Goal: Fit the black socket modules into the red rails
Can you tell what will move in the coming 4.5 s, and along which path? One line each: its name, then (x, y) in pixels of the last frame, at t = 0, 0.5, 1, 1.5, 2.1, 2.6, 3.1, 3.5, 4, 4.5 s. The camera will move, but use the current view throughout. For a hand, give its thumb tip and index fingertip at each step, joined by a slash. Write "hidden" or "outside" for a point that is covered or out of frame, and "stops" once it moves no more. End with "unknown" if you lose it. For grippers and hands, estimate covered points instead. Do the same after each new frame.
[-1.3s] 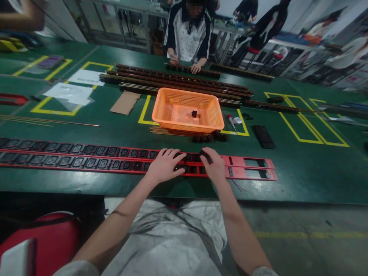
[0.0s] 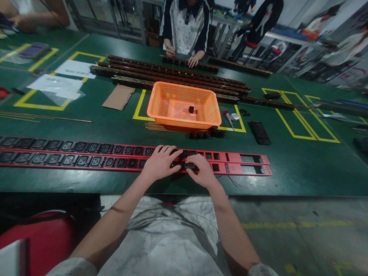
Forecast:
right hand: (188, 168)/(185, 165) (187, 168)/(186, 166) (188, 168)/(189, 167) (189, 170)/(190, 169) (189, 169)/(189, 169) (190, 169)/(189, 169) (189, 169)/(188, 170) (190, 168)/(192, 169) (191, 168)/(193, 171) (189, 169)/(188, 166)

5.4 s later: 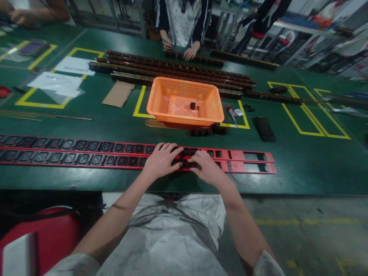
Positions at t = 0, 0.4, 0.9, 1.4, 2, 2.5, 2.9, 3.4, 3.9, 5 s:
black socket module: hidden hidden hidden hidden hidden hidden (201, 134) (204, 146) (203, 153) (203, 153)
left hand: (181, 163)/(183, 149) (181, 163)/(183, 149) (181, 163)/(183, 149) (181, 163)/(182, 149) (194, 162)/(198, 152) (195, 162)/(197, 151) (194, 162)/(197, 151) (192, 163)/(199, 156) stops
right hand: (191, 167)/(188, 164) (186, 168)/(189, 160) (188, 170)/(190, 161) (189, 166)/(188, 159) (202, 158)/(196, 155) (198, 135)/(200, 127) (196, 133)/(201, 131) (204, 148)/(200, 141) (196, 152)/(198, 147) (203, 151)/(200, 146)

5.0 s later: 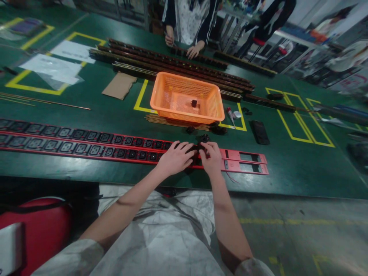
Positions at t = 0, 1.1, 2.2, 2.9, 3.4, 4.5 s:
black socket module: (202, 150) (203, 160) (201, 162) stops
left hand: (192, 159)/(196, 152) (190, 160)/(196, 152) (191, 159)/(196, 153) (192, 159)/(196, 152) (192, 158)/(196, 152) (199, 164)/(195, 147)
right hand: (202, 149)/(199, 144) (200, 160)/(198, 157) (197, 165)/(197, 163) (197, 164)/(195, 162) (196, 164)/(194, 162) (204, 163)/(196, 162)

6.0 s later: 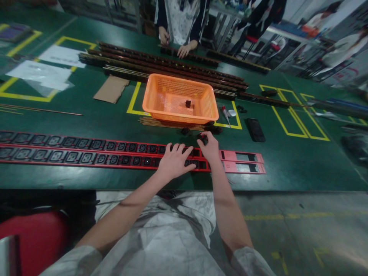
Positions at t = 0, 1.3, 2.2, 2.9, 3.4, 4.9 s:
black socket module: (204, 139) (204, 149) (200, 153) stops
right hand: (199, 140)/(200, 136) (198, 150)/(201, 145) (195, 154)/(195, 150) stops

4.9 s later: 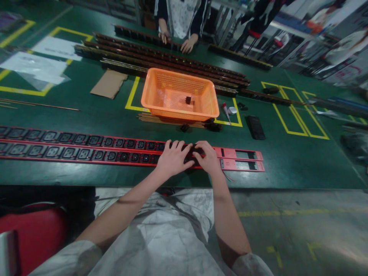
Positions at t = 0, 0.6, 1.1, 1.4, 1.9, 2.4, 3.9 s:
black socket module: (185, 128) (185, 128) (185, 128) (185, 128) (185, 128) (185, 128) (203, 136)
right hand: (195, 152)/(194, 149) (191, 153)/(190, 145) (193, 150)/(194, 148) (194, 150)/(194, 149) (196, 149)/(194, 147) (196, 148)/(195, 147) (201, 140)/(198, 133)

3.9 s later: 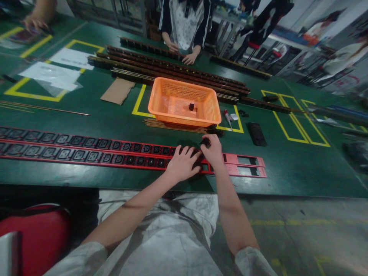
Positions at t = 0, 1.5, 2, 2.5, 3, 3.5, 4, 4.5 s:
black socket module: (206, 142) (211, 156) (211, 157) (210, 157) stops
right hand: (204, 145)/(201, 139) (211, 160)/(210, 156) (211, 160)/(211, 157) (210, 161)/(209, 157) (209, 161)/(209, 157) (205, 155)/(205, 148) (202, 152)/(208, 152) (204, 153)/(206, 153)

